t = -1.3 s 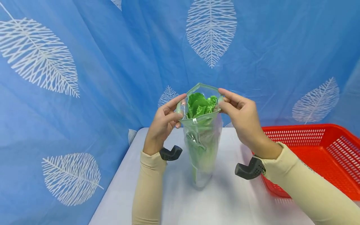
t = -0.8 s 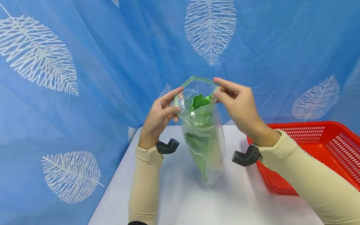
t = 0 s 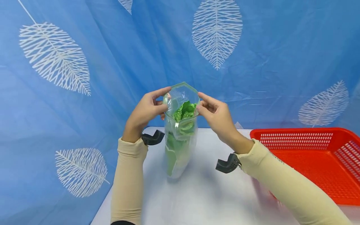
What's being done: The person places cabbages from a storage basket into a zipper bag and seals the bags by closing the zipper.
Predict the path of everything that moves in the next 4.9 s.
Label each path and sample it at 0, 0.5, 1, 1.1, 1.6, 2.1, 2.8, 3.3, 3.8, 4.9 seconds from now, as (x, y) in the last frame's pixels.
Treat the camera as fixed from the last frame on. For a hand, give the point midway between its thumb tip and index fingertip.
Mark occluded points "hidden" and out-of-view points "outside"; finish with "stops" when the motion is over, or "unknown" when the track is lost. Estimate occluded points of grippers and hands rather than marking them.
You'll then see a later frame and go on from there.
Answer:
clear zipper bag with green dinosaur print, containing cabbages: (181, 133) (185, 146) (199, 159) (201, 164) (205, 173) (207, 172) (208, 172) (208, 171) (208, 172) (203, 176)
left hand: (171, 98) (198, 117) (234, 150) (238, 158) (251, 174) (245, 177) (240, 210) (241, 212) (240, 215) outside
right hand: (199, 100) (212, 119) (239, 152) (242, 160) (251, 181) (255, 193) (243, 210) (240, 213) (240, 209) (242, 180)

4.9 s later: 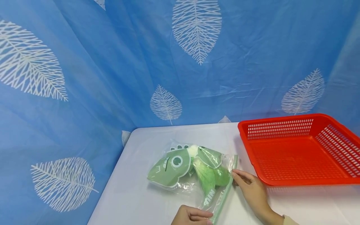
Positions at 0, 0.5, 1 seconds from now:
clear zipper bag with green dinosaur print, containing cabbages: (195, 173) (188, 177) (184, 175)
left hand: (213, 220) outside (200, 220)
right hand: (233, 173) (230, 166) (227, 155)

